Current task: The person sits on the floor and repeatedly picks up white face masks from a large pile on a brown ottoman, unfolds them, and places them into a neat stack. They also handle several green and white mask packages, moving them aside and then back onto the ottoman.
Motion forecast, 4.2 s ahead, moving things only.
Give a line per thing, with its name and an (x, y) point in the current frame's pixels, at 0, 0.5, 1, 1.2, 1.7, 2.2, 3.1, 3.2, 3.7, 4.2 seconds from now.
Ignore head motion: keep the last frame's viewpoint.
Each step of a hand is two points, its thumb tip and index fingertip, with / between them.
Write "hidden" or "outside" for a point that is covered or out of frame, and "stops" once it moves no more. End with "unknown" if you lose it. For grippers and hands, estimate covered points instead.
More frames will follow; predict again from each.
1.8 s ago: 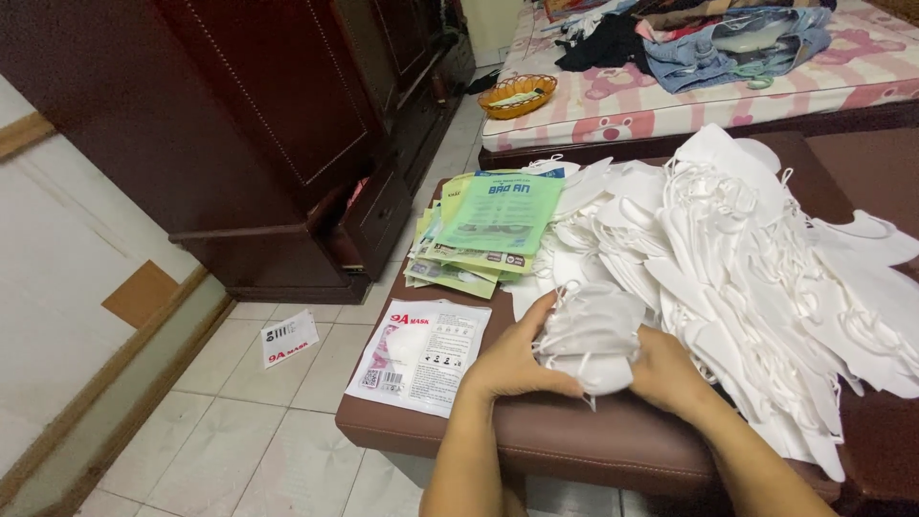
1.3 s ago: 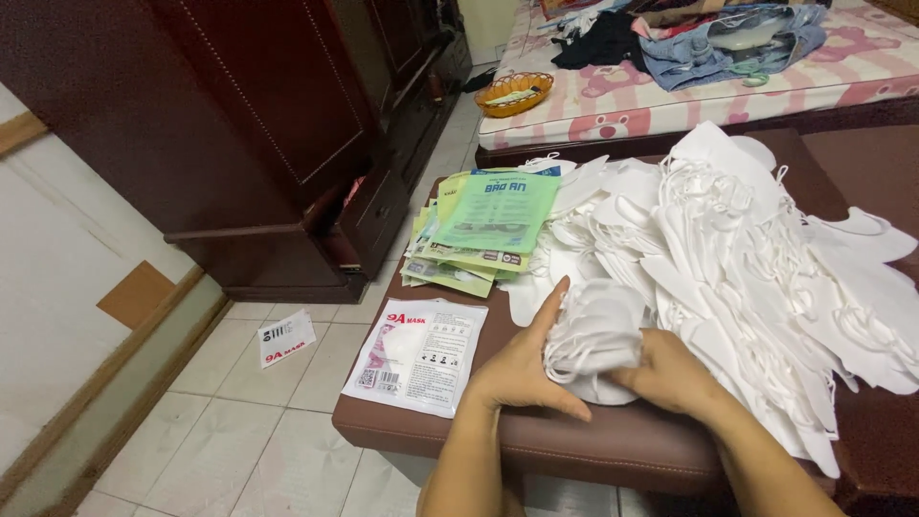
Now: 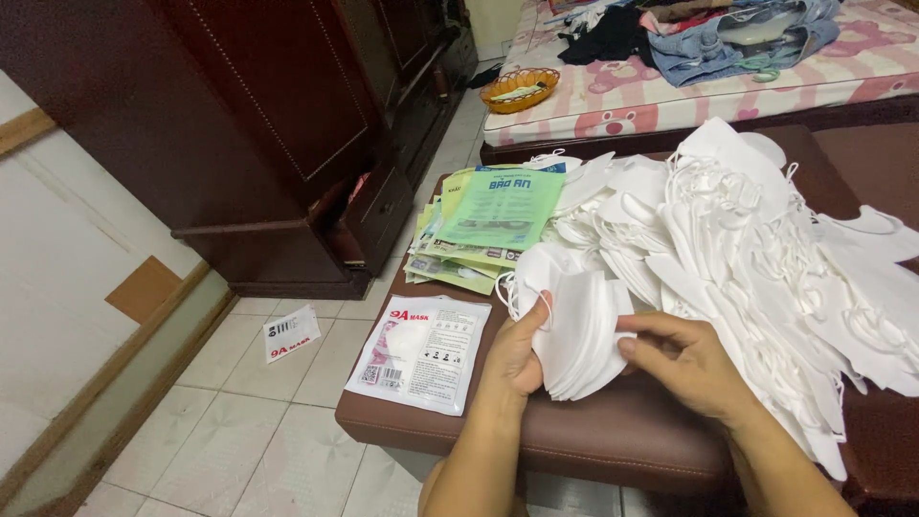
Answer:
right hand: (621, 347)/(612, 322) (625, 350)/(618, 316) (621, 340)/(617, 316) (624, 342)/(617, 311) (629, 336)/(623, 316) (628, 332)/(627, 283) (621, 335)/(611, 314) (620, 335)/(611, 314) (625, 336)/(628, 296) (625, 339)/(621, 317)

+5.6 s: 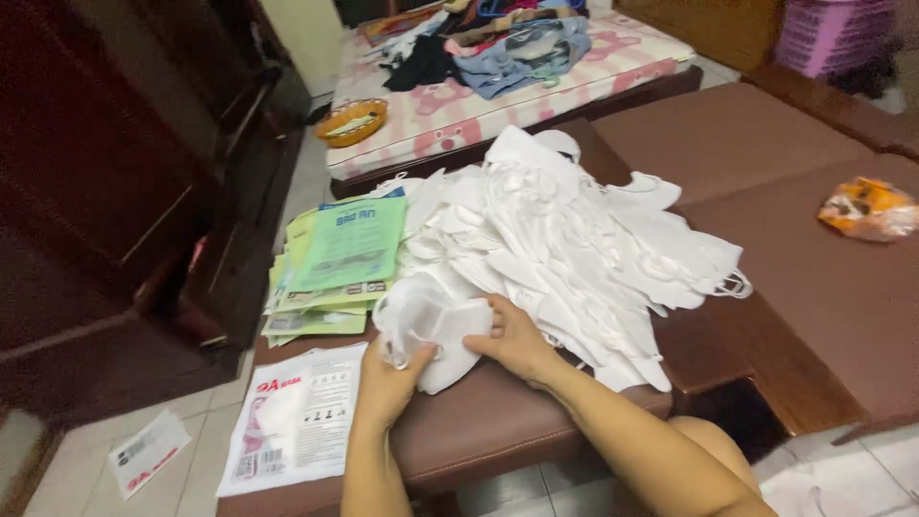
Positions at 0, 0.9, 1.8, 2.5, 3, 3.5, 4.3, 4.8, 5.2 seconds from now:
stack of white face masks: (434, 330) (622, 405) (494, 403) (488, 406) (488, 407) (502, 391) (494, 383) (527, 356) (520, 355)
green Bao An mask bag: (352, 241) (352, 241) (352, 241) (353, 238) (351, 239) (387, 312) (369, 368) (380, 372) (375, 373)
left hand: (434, 348)/(419, 329) (363, 318)/(366, 319) (341, 299)/(345, 263) (346, 280)/(352, 269) (385, 261)/(377, 260) (325, 383)/(345, 354) (462, 341)/(425, 333) (471, 374)/(431, 350) (444, 361)/(426, 351)
right hand: (465, 341)/(466, 307) (636, 417)/(654, 368) (524, 403)/(516, 376) (519, 406)/(506, 379) (517, 408)/(502, 375) (524, 390)/(520, 371) (521, 388)/(520, 347) (554, 360)/(562, 325) (546, 364)/(550, 330)

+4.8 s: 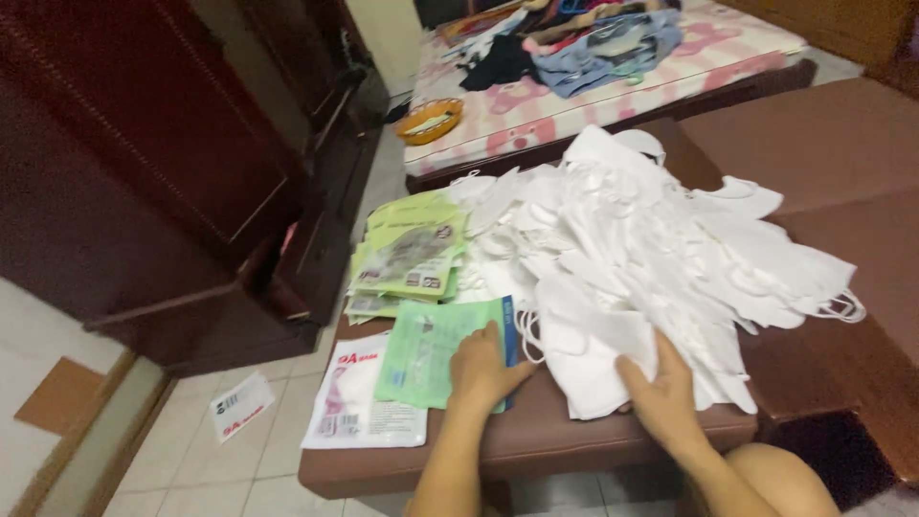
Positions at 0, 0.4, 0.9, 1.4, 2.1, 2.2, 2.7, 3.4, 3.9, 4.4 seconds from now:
stack of white face masks: (595, 352) (587, 350) (526, 362) (537, 363) (533, 361) (531, 363) (529, 357) (524, 359) (541, 399) hidden
green Bao An mask bag: (448, 352) (442, 352) (432, 347) (432, 331) (484, 328) (483, 326) (496, 330) (502, 337) (557, 379) (571, 352)
left hand: (536, 363)/(497, 337) (509, 348)/(492, 338) (474, 343)/(473, 334) (471, 337)/(465, 316) (511, 350)/(515, 326) (513, 349)/(519, 326) (522, 357)/(524, 338) (495, 354)/(510, 327) (536, 377)/(543, 372) (513, 356)/(516, 351)
right hand: (623, 359)/(634, 324) (614, 361)/(620, 328) (566, 363)/(562, 334) (574, 365)/(562, 338) (535, 353)/(528, 333) (530, 352)/(521, 338) (523, 371)/(518, 364) (563, 354)/(569, 334) (573, 392)/(566, 371) (613, 338)/(607, 333)

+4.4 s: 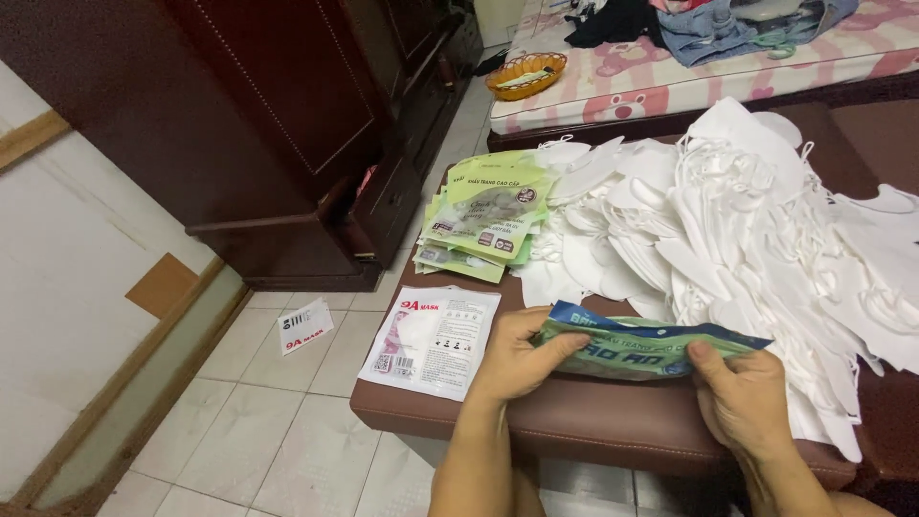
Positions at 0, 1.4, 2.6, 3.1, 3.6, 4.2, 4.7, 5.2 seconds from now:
green Bao An mask bag: (649, 348) (682, 400) (471, 335) (461, 337) stops
white face mask: hidden hidden hidden hidden hidden (873, 286) (770, 343) (644, 412)
left hand: (586, 338)/(589, 333) (598, 371)/(601, 360) (438, 321)/(422, 313) (471, 292)/(449, 269) (634, 307)/(632, 295) (648, 321)/(649, 318) (622, 303)/(623, 300) (669, 376)/(668, 339)
right hand: (695, 343)/(689, 335) (668, 348)/(655, 340) (615, 368)/(603, 357) (604, 379)/(599, 365) (811, 323)/(823, 307) (834, 341)/(827, 299) unknown

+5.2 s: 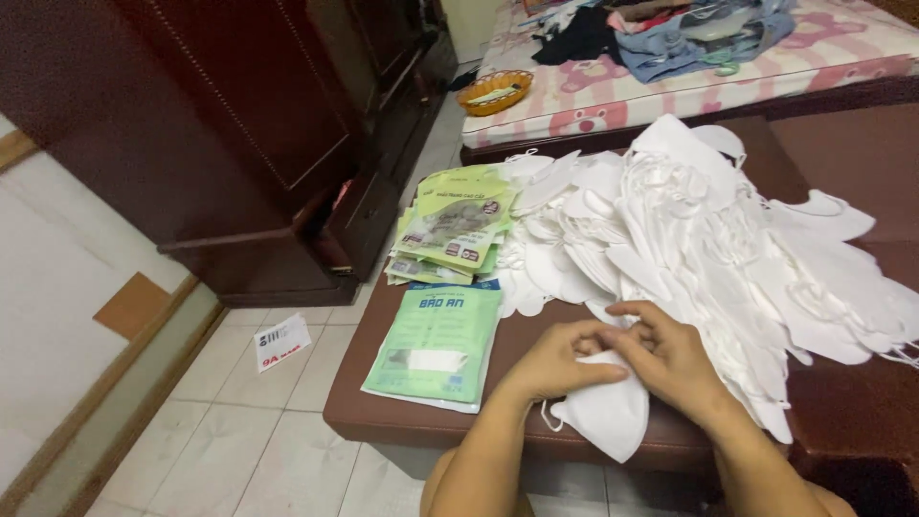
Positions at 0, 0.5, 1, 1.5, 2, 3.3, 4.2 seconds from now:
white face mask: (606, 406) (590, 321) (562, 302) (549, 300) (557, 301) (570, 312) (585, 327)
bunch of white face masks: (718, 330) (718, 330) (706, 315) (731, 259) (754, 246) (733, 234) (733, 234)
left hand: (627, 371)/(626, 337) (552, 303)/(547, 276) (522, 301)/(541, 285) (509, 302)/(529, 286) (516, 303)/(537, 286) (535, 306)/(555, 295) (548, 313)/(568, 306)
right hand: (617, 336)/(614, 312) (787, 300)/(793, 292) (699, 360)/(679, 286) (792, 326)/(765, 247) (730, 276)/(709, 218) (679, 332)/(677, 317) (665, 341)/(660, 296)

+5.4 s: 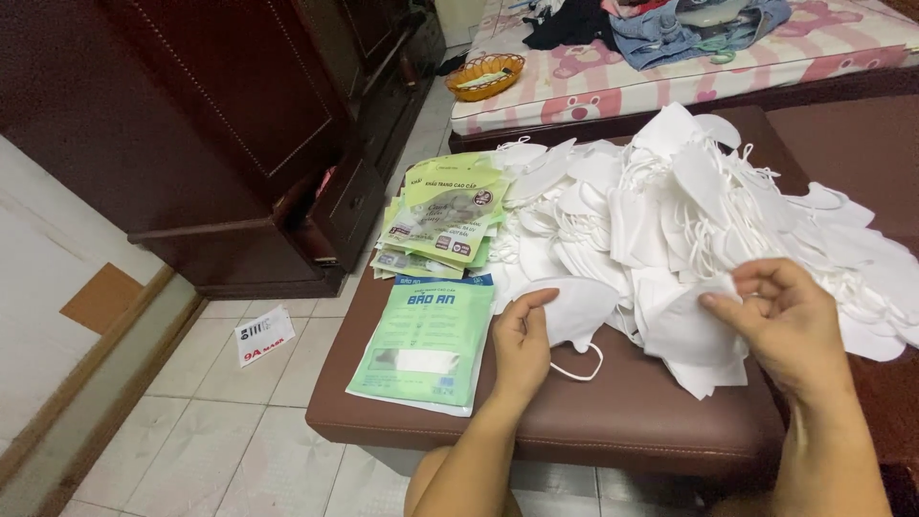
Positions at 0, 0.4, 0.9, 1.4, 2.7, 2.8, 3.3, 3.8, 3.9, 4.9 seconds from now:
white face mask: (692, 325) (600, 316) (571, 313) (582, 319) hidden hidden hidden hidden hidden hidden
white face mask: hidden hidden (681, 330) (680, 331) (614, 313) (603, 322) (581, 330) (577, 336) stops
white face mask: hidden hidden hidden hidden (684, 357) (684, 357) (684, 357) (684, 357) (668, 374) (649, 366)
left hand: (536, 308)/(555, 294) (583, 316)/(582, 302) (532, 305)/(515, 264) (540, 312)/(560, 298) (568, 341)/(579, 293) (564, 348)/(583, 293) (549, 303)/(560, 305) (549, 313)/(544, 281) (548, 323)/(571, 323) (546, 327)/(571, 324)
right hand: (709, 298)/(730, 280) (635, 294)/(643, 304) (694, 313)/(689, 305) (703, 347)/(675, 305) (661, 297)/(654, 309) (644, 300)/(638, 303) (628, 325)/(637, 325) (662, 354)/(654, 315) (659, 352)/(655, 318) (685, 340)/(691, 327)

